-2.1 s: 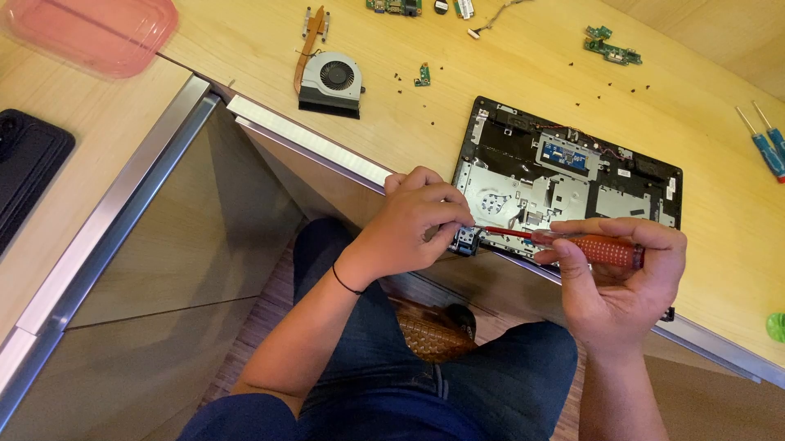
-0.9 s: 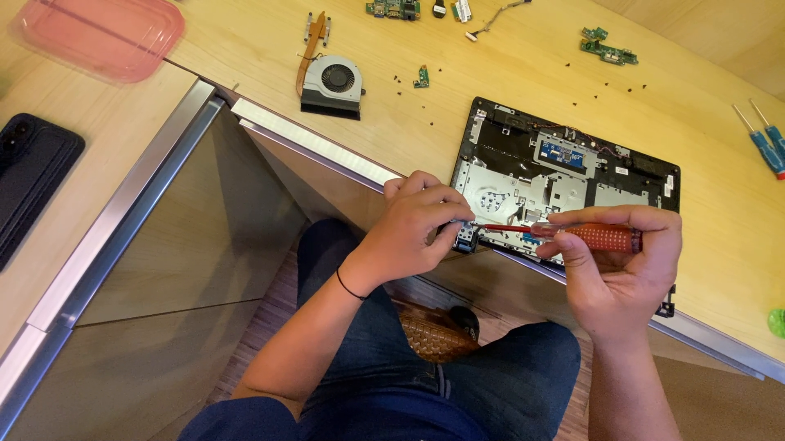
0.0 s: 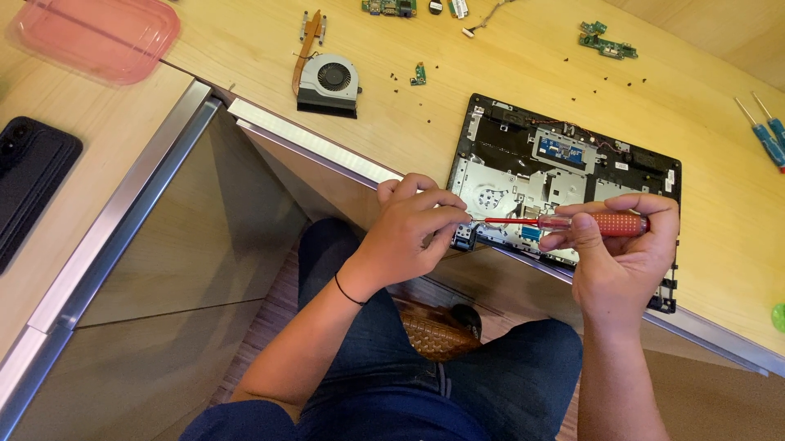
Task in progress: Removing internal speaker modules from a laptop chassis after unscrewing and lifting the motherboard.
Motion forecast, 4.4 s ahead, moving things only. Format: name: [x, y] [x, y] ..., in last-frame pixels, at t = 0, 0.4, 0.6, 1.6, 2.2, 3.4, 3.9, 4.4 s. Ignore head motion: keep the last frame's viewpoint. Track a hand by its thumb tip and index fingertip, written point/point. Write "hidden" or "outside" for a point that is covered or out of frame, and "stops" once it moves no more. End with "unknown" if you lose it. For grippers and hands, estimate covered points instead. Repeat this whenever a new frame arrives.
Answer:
red-handled screwdriver: [559, 223] [557, 222] [558, 224] [563, 221] [552, 219] [521, 198] [509, 205] [498, 211]
left hand: [453, 223]/[468, 226] [448, 223]/[462, 226] [449, 224]/[464, 227] [443, 221]/[468, 228] [443, 224]/[468, 228] [513, 210]/[521, 191] [490, 206]/[496, 195] [490, 208]/[495, 193]
right hand: [577, 210]/[616, 210] [580, 211]/[614, 211] [580, 213]/[616, 213] [573, 208]/[617, 204] [554, 220]/[597, 202] [500, 200]/[556, 192] [502, 224]/[493, 195] [522, 216]/[506, 196]

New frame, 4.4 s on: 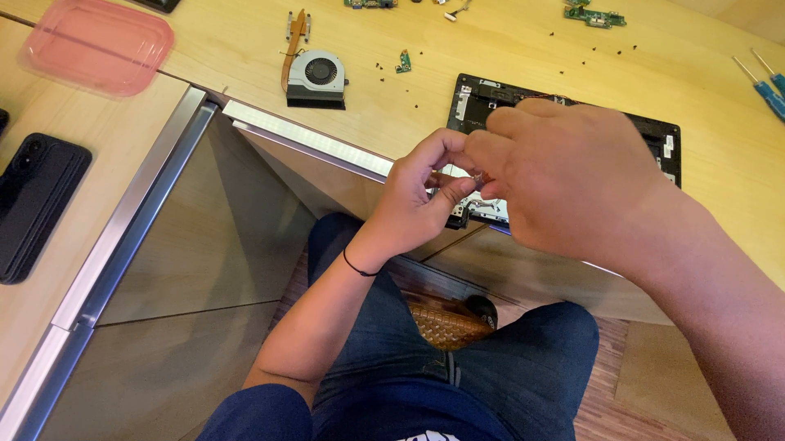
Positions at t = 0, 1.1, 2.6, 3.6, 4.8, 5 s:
red-handled screwdriver: [480, 180] [478, 181] [689, 53] [744, 58] [751, 39] [752, 42]
long green circuit board: [595, 17] [595, 17] [595, 17] [595, 17] [603, 21] [615, 37]
left hand: [472, 178]/[474, 162] [445, 238]/[438, 183] [448, 214]/[444, 181] [463, 200]/[457, 179] [595, 24]/[588, 15] [605, 35]/[604, 22]
right hand: [503, 182]/[485, 164] [495, 197]/[501, 161] [694, 69]/[703, 50] [747, 76]/[759, 61] [750, 62]/[759, 48] [754, 61]/[762, 48]

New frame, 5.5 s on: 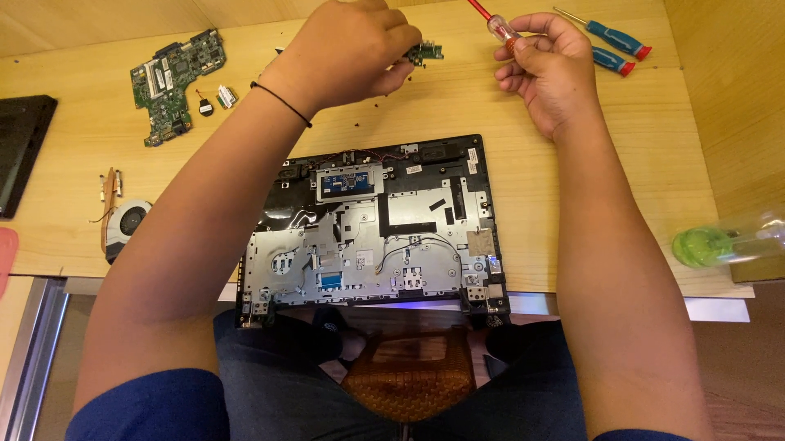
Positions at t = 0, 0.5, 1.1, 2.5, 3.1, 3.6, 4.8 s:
red-handled screwdriver: [499, 28] [495, 32] [495, 39] [500, 48] [498, 48] [492, 41] [491, 41]
long green circuit board: [420, 53] [499, 256] [495, 246] [489, 250] [489, 252] [490, 250] [485, 242]
left hand: [400, 64]/[397, 49] [495, 224]/[479, 234] [475, 257]/[502, 229] [474, 263]/[501, 234] [486, 287]/[494, 226] [474, 275]/[499, 236] [491, 273]/[501, 217]
right hand: [511, 44]/[512, 28] [510, 45]/[507, 33] [507, 46]/[509, 40] [500, 47]/[500, 49] [502, 49]/[500, 48] [503, 51]/[503, 41] [500, 52]/[497, 34]

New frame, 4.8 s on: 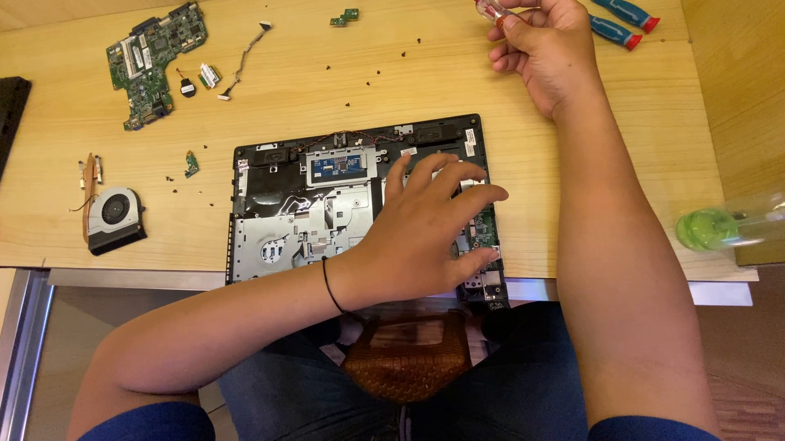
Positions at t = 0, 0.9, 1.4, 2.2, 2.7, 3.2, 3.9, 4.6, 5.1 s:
red-handled screwdriver: [491, 10] outside [517, 2] hidden hidden hidden hidden [542, 10] [428, 65]
small green circuit board: [345, 17] [345, 17] [388, 36] [496, 272] [495, 277] [502, 277] [499, 274] [504, 266] [504, 266]
left hand: [491, 256]/[501, 198] [337, 28]/[327, 4] [374, 41]/[376, 35] [486, 255]/[491, 252] [489, 270]/[493, 259] [468, 294]/[503, 281] [444, 316]/[496, 294] [409, 391]/[431, 386] [403, 381]/[413, 367]
right hand: [501, 22]/[497, 2] [523, 5]/outside [522, 5]/[521, 2] [524, 25]/[530, 17] [529, 26]/[524, 21] [530, 27]/[524, 22] [523, 21]/[527, 10] [533, 19]/outside [441, 61]/[447, 50]

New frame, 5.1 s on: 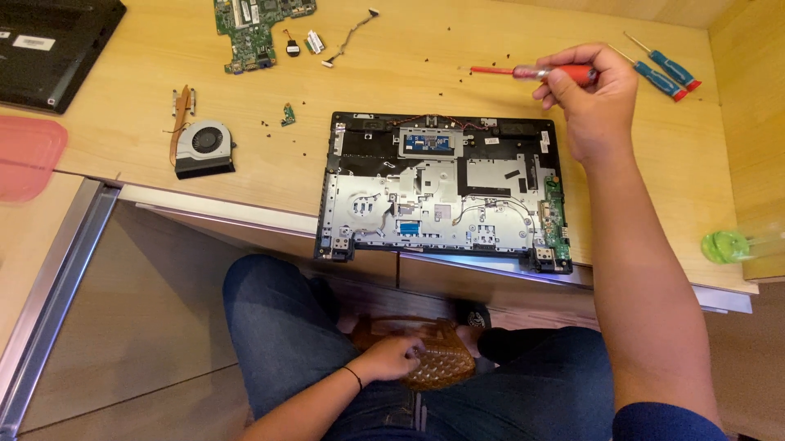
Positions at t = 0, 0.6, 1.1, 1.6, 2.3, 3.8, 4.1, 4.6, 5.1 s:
red-handled screwdriver: [535, 72] [507, 90] [501, 92] [509, 86] [517, 88] [522, 85] [519, 82] [517, 83] [536, 82]
tiny black screw: [440, 94] [438, 96] [437, 95] [440, 93] [450, 101] [451, 95] [446, 89] [445, 91] [462, 91]
left hand: [417, 361]/[424, 352] [414, 365]/[423, 353] [411, 366]/[424, 357] [418, 359]/[444, 353] [427, 101]/[433, 96] [422, 100]/[429, 89] [429, 101]/[441, 84] [438, 98]/[444, 90] [437, 104]/[442, 100]
right hand: [547, 71]/[555, 63] [525, 86]/[530, 79] [519, 88]/[524, 80] [533, 82]/[539, 72] [540, 77]/[546, 64] [549, 76]/[554, 66] [548, 72]/[554, 64] [545, 75]/[552, 63] [563, 69]/[571, 62]

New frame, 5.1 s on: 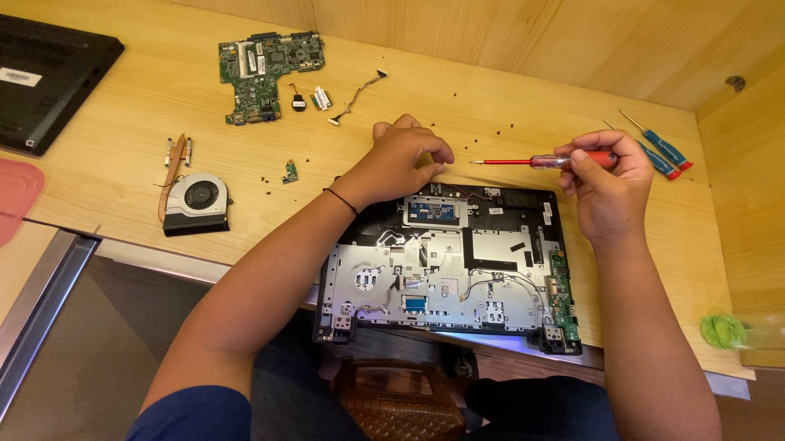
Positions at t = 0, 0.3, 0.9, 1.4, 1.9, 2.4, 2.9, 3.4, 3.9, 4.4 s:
tiny black screw: [470, 162] [483, 147] [466, 149] stops
right hand: [573, 154]/[580, 146] [574, 147]/[581, 146] [557, 151]/[560, 144] [584, 144]/[587, 143] [580, 149]/[583, 146] [578, 148]/[582, 147] [578, 149]/[581, 147] [579, 150]/[583, 149] stops

